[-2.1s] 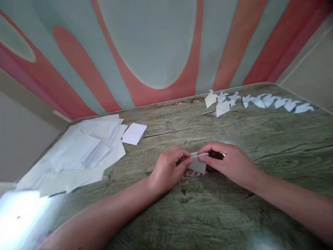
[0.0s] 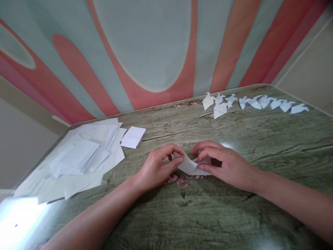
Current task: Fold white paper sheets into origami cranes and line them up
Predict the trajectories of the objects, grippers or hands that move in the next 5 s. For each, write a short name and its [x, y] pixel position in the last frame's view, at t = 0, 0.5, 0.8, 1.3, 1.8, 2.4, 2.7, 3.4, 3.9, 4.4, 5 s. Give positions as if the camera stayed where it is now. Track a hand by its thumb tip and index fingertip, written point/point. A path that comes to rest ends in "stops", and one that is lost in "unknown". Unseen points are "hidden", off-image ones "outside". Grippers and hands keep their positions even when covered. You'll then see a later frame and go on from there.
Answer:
partly folded white origami paper: [191, 166] [194, 168] [194, 170] [194, 169] [194, 170] [193, 173] [194, 174] [193, 175] [191, 164] [194, 176] [195, 177]
left hand: [181, 159]/[184, 156] [186, 163]/[192, 161] [187, 166]/[190, 160] [188, 167]/[191, 161] [184, 164]/[191, 162] [183, 161]/[188, 162] [183, 162]/[187, 161] [184, 166]/[191, 169] [183, 163]/[186, 162] [186, 167]/[192, 168] [186, 168]/[193, 169]
right hand: [201, 165]/[200, 164] [200, 166]/[201, 164] [198, 166]/[199, 165] [200, 170]/[198, 163] [201, 171]/[198, 164] [198, 171]/[194, 170] [201, 170]/[196, 172] [201, 169]/[198, 173] [203, 162]/[203, 165] [204, 153]/[201, 154] [200, 162]/[199, 160]

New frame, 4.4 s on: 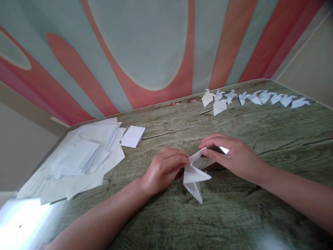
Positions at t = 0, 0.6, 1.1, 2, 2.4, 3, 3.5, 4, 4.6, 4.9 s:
partly folded white origami paper: [194, 174] [195, 175] [194, 173] [196, 174] [194, 169] [194, 182] [191, 185] [184, 158] [187, 154] [190, 161]
left hand: [186, 165]/[192, 166] [186, 166]/[193, 167] [185, 162]/[190, 165] [189, 163]/[189, 164] [186, 160]/[186, 155] [193, 166]/[192, 167] [188, 166]/[187, 170] [176, 148]/[172, 153] [180, 160]/[188, 135] [181, 156]/[183, 141]
right hand: [204, 151]/[201, 151] [200, 159]/[199, 157] [204, 152]/[203, 155] [205, 151]/[204, 154] [205, 151]/[200, 155] [201, 164]/[199, 165] [202, 163]/[203, 170] [205, 151]/[202, 151] [207, 155]/[197, 155] [205, 155]/[202, 153]

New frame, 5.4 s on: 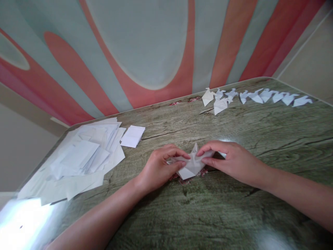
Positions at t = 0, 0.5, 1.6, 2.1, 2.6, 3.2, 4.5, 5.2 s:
partly folded white origami paper: [192, 165] [193, 165] [194, 165] [192, 165] [196, 171] [197, 160] [193, 155] [194, 155]
left hand: [185, 163]/[190, 160] [186, 167]/[191, 162] [182, 162]/[190, 158] [181, 158]/[187, 159] [191, 166]/[194, 169] [183, 166]/[194, 163] [189, 167]/[195, 161] [190, 168]/[196, 163]
right hand: [204, 159]/[198, 158] [204, 159]/[200, 156] [202, 164]/[198, 158] [200, 168]/[196, 164] [199, 168]/[198, 165] [203, 162]/[195, 156] [202, 162]/[197, 157] [201, 162]/[199, 162]

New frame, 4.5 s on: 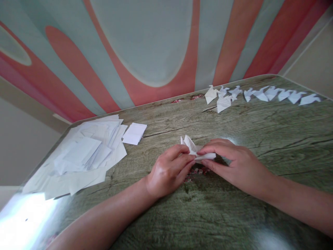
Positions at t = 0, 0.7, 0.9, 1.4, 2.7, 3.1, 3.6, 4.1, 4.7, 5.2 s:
partly folded white origami paper: [195, 153] [197, 153] [196, 153] [195, 153] [199, 158] [200, 158] [200, 158] [204, 161] [193, 145] [199, 149]
left hand: [191, 165]/[197, 159] [192, 166]/[198, 161] [192, 166]/[198, 161] [191, 163]/[196, 160] [193, 161]/[195, 149] [191, 161]/[195, 152] [195, 156]/[194, 158] [199, 160]/[197, 162] [182, 145]/[181, 146] [192, 156]/[190, 154]
right hand: [205, 160]/[200, 155] [204, 159]/[202, 159] [204, 158]/[200, 159] [206, 155]/[202, 157] [204, 157]/[199, 155] [205, 153]/[204, 153] [203, 153]/[203, 141] [203, 153]/[206, 154] [203, 148]/[206, 140] [204, 154]/[205, 147]

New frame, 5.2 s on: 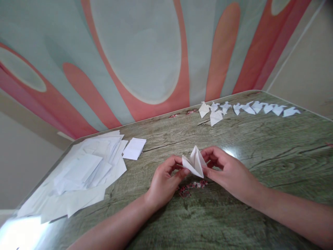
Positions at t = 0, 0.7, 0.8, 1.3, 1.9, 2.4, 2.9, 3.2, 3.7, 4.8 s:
partly folded white origami paper: [195, 163] [194, 168] [193, 168] [195, 174] [197, 178] [197, 177] [196, 178] [196, 178] [197, 180] [187, 173]
left hand: [188, 170]/[187, 169] [193, 169]/[192, 171] [194, 169]/[192, 173] [192, 170]/[195, 174] [192, 171]/[194, 177] [195, 174]/[189, 165] [196, 172]/[191, 173] [194, 170]/[190, 170] [196, 172]/[191, 171] [186, 159]/[184, 163]
right hand: [200, 167]/[200, 161] [198, 172]/[199, 177] [197, 172]/[197, 175] [196, 169]/[199, 175] [195, 170]/[197, 175] [196, 167]/[197, 171] [196, 168]/[198, 173] [196, 169]/[197, 173] [195, 169]/[196, 174] [183, 161]/[186, 161]

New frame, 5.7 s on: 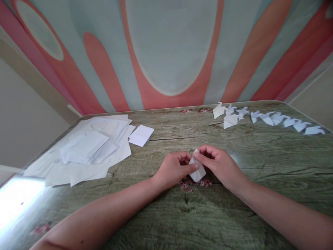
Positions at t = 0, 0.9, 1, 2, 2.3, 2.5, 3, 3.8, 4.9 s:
partly folded white origami paper: [197, 167] [193, 154] [193, 154] [195, 154] [196, 159] [198, 164] [191, 155] [188, 148] [196, 161]
left hand: [199, 166]/[196, 166] [195, 157]/[189, 164] [195, 157]/[189, 164] [198, 158]/[196, 158] [198, 159]/[197, 163] [198, 165]/[196, 171] [194, 158]/[191, 158] [192, 154]/[188, 153] [196, 165]/[190, 172]
right hand: [195, 154]/[194, 157] [196, 157]/[201, 165] [196, 157]/[202, 165] [194, 156]/[201, 157] [195, 156]/[195, 156] [194, 157]/[194, 159] [195, 157]/[195, 160] [197, 155]/[193, 154] [194, 158]/[197, 161]

